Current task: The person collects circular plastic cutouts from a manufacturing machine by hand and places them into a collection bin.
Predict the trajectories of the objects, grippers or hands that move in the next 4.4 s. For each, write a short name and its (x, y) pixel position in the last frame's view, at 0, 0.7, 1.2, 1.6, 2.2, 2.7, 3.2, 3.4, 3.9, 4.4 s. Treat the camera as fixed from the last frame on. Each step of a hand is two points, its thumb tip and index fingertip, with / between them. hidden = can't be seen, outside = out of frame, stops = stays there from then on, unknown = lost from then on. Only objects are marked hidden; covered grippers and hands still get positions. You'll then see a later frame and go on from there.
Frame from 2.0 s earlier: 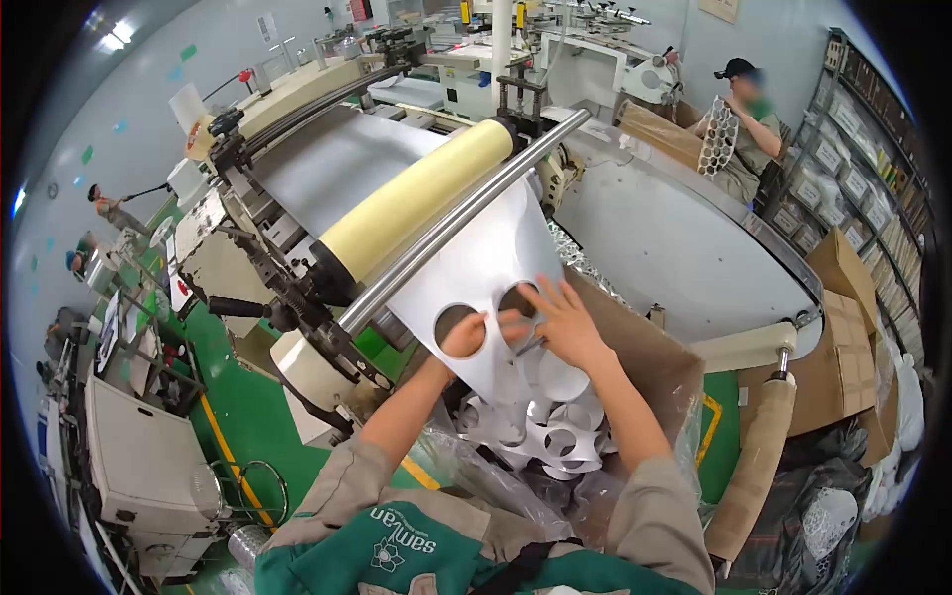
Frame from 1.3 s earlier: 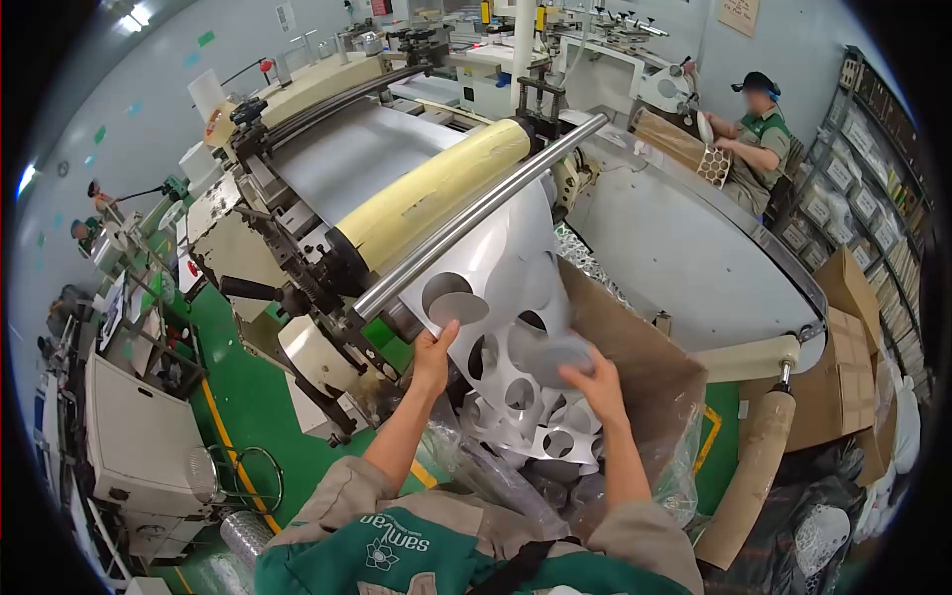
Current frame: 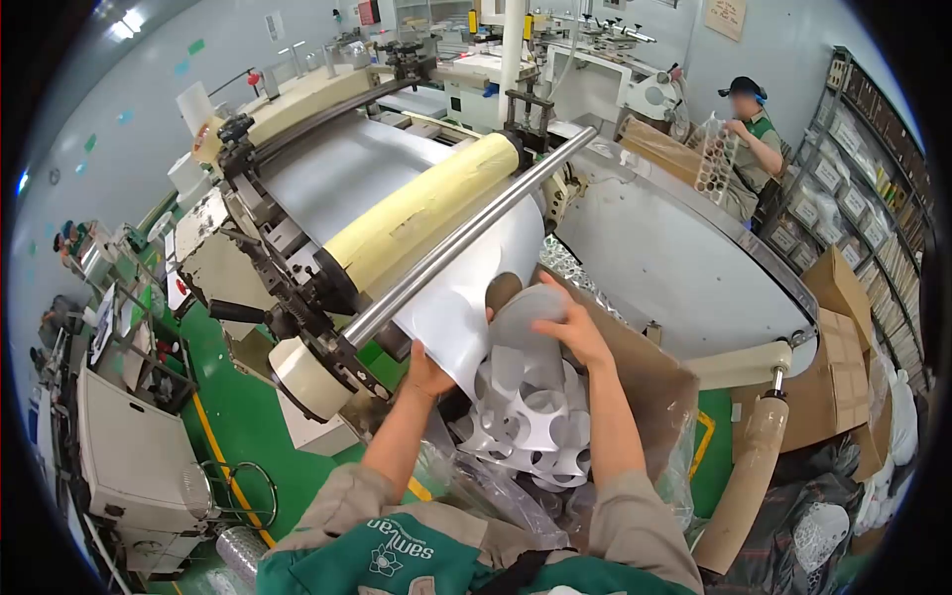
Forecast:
stack of round plastic cutouts: (528, 320) (582, 356) (571, 368) (506, 371) (592, 443) (523, 376) (473, 338) (550, 368) (491, 315) (445, 315)
white perforated plastic sheet: (469, 297) (485, 298) (469, 312) (480, 299) (489, 325) (475, 323) (468, 284) (455, 317) (464, 274) (484, 272)
left hand: (416, 342)/(468, 309) (431, 324)/(460, 312) (406, 321)/(445, 307) (472, 372)/(476, 364) (519, 403)/(517, 395) (458, 375)/(466, 368) (438, 345)/(442, 350) (435, 340)/(442, 334) (410, 322)/(426, 315) (410, 326)/(426, 317)
right hand: (539, 327)/(539, 306) (586, 366)/(596, 340) (580, 388)/(587, 375) (525, 383)/(527, 344) (599, 446)/(594, 437) (537, 387)/(540, 372) (485, 347)/(486, 335) (557, 373)/(549, 362) (499, 321)/(499, 303) (454, 314)/(455, 302)

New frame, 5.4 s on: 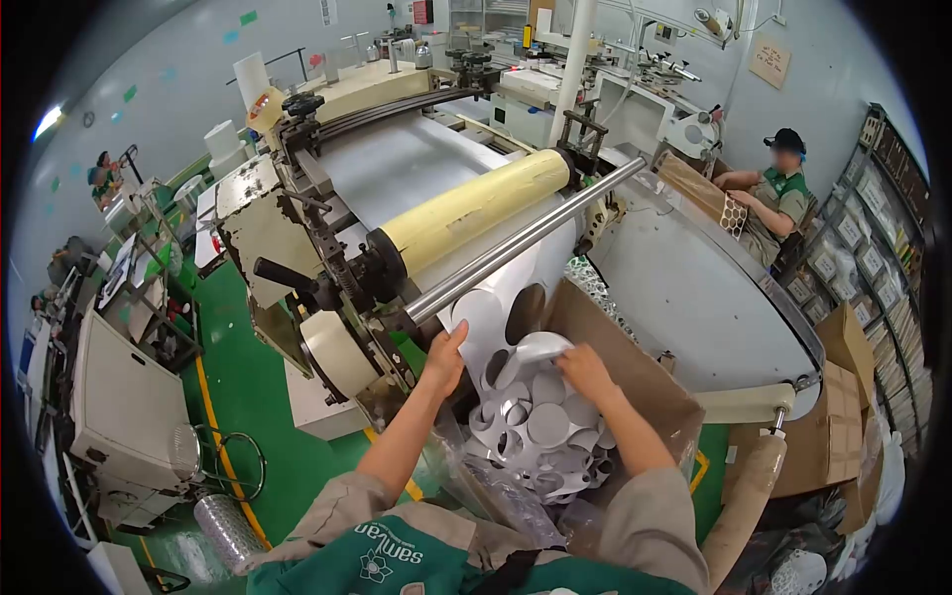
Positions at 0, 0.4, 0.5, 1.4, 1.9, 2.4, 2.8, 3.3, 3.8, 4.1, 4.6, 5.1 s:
stack of round plastic cutouts: (541, 350) (537, 368) (514, 349) (565, 323) (577, 358) (545, 310) (505, 334) (538, 327) (564, 330) (499, 296) (589, 349) (569, 321)
white perforated plastic sheet: (501, 305) (520, 292) (523, 295) (507, 302) (507, 307) (491, 304) (530, 281) (490, 311) (499, 305) (475, 340) (509, 302) (511, 300)
left hand: (463, 321)/(476, 321) (476, 340)/(485, 343) (486, 356)/(495, 357) (445, 300)/(455, 292) (444, 306)/(460, 302) (446, 304)/(466, 296) (460, 322)/(470, 323) (452, 309)/(462, 305) (429, 293)/(439, 282) (439, 302)/(447, 294) (463, 318)/(486, 311) (529, 326)/(540, 310)
right hand: (565, 373)/(564, 369) (549, 379)/(552, 353) (531, 361)/(530, 340) (568, 325)/(563, 312) (583, 361)/(581, 352) (541, 321)/(555, 300) (517, 340)/(518, 326) (541, 332)/(543, 315) (570, 330)/(566, 316) (500, 296)/(502, 284) (597, 348)/(584, 338) (585, 321)/(576, 312)

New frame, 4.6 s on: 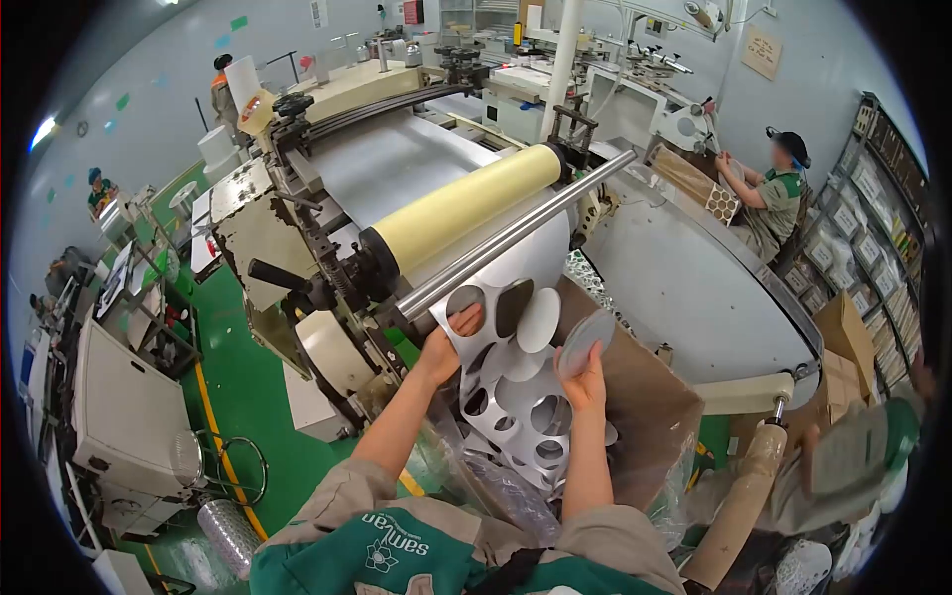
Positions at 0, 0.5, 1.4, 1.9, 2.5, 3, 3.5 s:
stack of round plastic cutouts: (585, 342) (563, 315) (534, 382) (546, 334) (541, 314) (554, 321) (577, 320)
white perforated plastic sheet: (503, 297) (505, 295) (516, 303) (510, 283) (512, 276) (492, 301) (509, 300)
left hand: (456, 314)/(480, 307) (523, 320)/(534, 304) (491, 377)/(515, 367) (469, 325)/(474, 326) (459, 304)/(464, 297) (448, 296)/(452, 287) (429, 290)/(440, 280)
right hand: (593, 341)/(579, 331) (579, 314)/(570, 306) (541, 384)/(539, 363) (552, 337)/(556, 322) (549, 318)/(544, 306) (561, 322)/(562, 310) (590, 317)/(575, 308)

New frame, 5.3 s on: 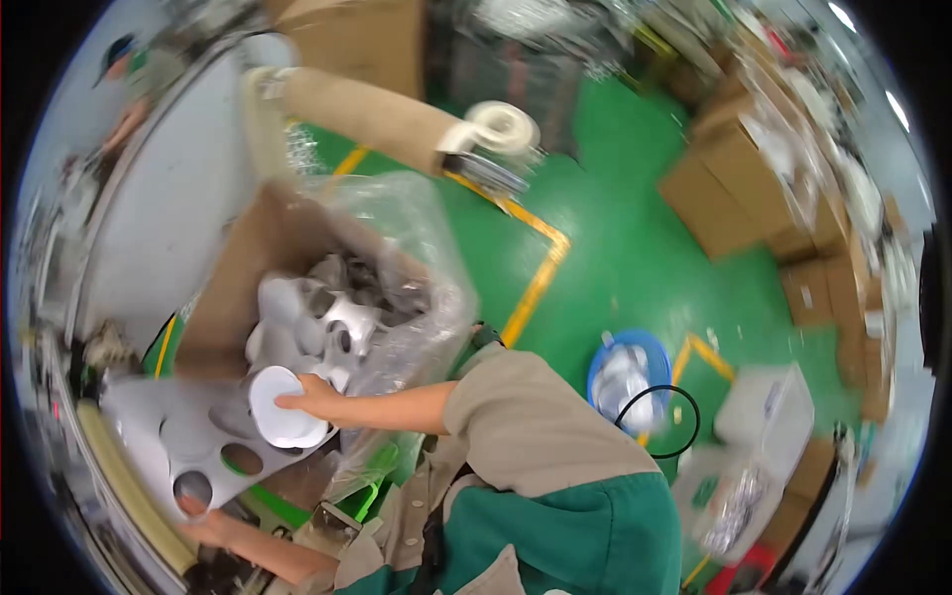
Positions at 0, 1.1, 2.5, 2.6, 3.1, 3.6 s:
stack of round plastic cutouts: (286, 408) (660, 417) (703, 405) (718, 428) (679, 416) (669, 399)
white perforated plastic sheet: (186, 439) (493, 457) stops
left hand: (178, 508)/(171, 502) (335, 449)/(302, 448) (668, 397)/(668, 392) (689, 411)/(689, 406) (679, 414)/(678, 413) (681, 414)/(680, 414)
right hand: (279, 401)/(278, 385) (663, 418)/(672, 418) (705, 407)/(706, 405) (722, 429)/(724, 430) (678, 412)/(672, 409) (647, 408)/(646, 396)

